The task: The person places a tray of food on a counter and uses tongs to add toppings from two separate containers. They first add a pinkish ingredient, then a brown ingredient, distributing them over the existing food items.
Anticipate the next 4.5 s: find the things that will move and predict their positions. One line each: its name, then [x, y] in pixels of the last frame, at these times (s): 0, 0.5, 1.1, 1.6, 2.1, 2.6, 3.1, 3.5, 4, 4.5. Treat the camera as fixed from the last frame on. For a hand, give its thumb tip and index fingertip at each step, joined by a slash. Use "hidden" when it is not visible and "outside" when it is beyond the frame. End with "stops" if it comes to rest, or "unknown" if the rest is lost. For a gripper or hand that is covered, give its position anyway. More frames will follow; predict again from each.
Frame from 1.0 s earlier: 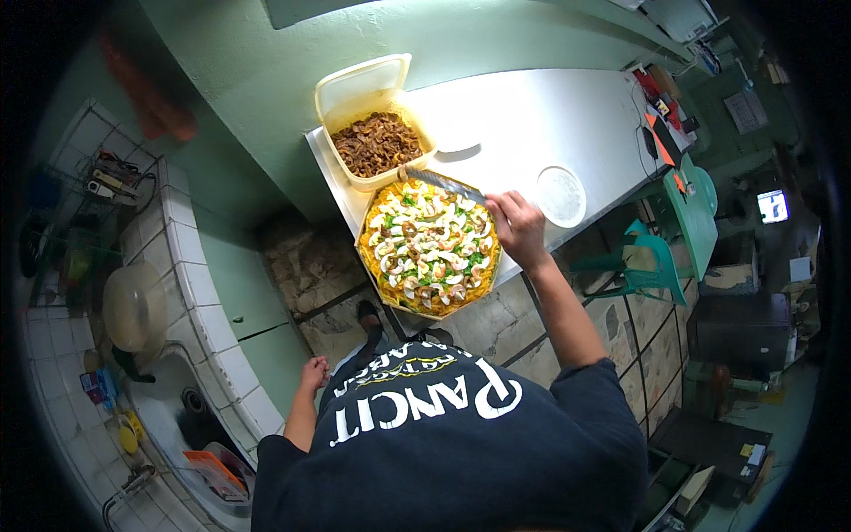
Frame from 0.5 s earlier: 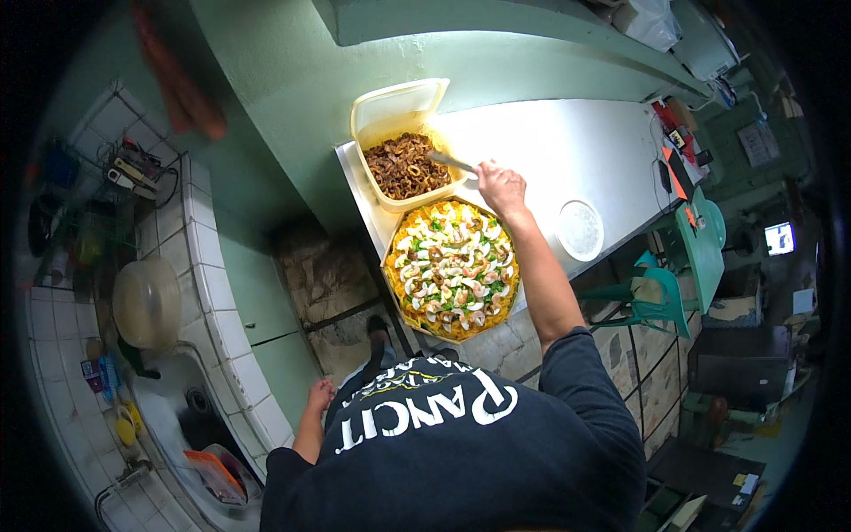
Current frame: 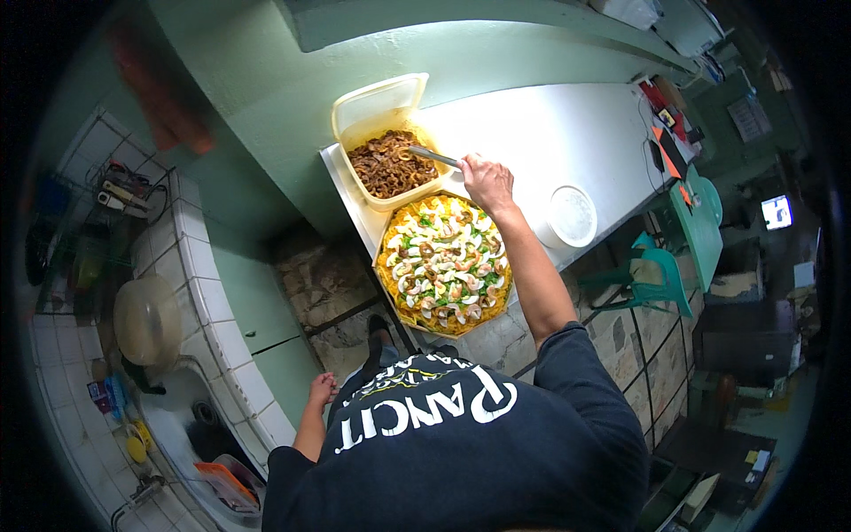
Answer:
metal tongs: [436, 157] [506, 253] [442, 162] [451, 157] [443, 158] [480, 198] [513, 282] stops
right hand: [462, 163]/[466, 165] [534, 265]/[534, 265] [465, 169]/[470, 172] [470, 161]/[475, 164] [459, 152]/[466, 156] [518, 217]/[518, 213] [541, 303]/[543, 292] stops

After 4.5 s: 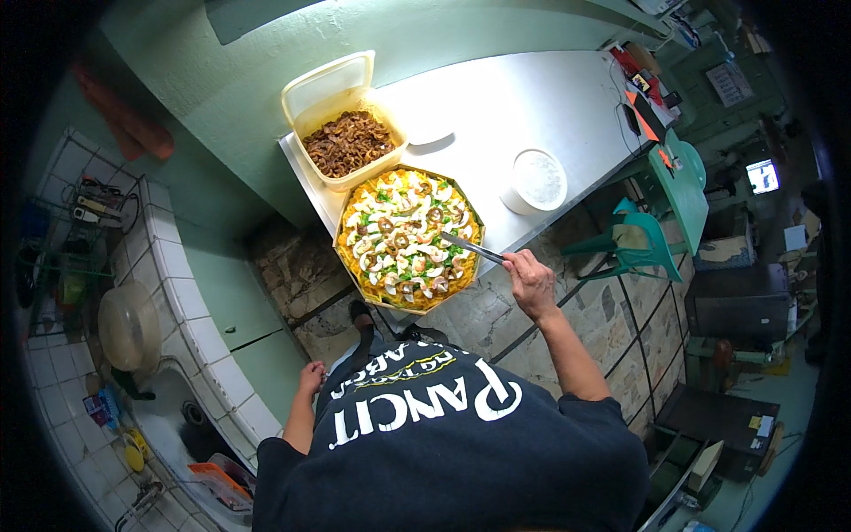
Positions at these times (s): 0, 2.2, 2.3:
left hand: [322, 363]/[323, 360] [313, 357]/[310, 352] [310, 352]/[306, 348]

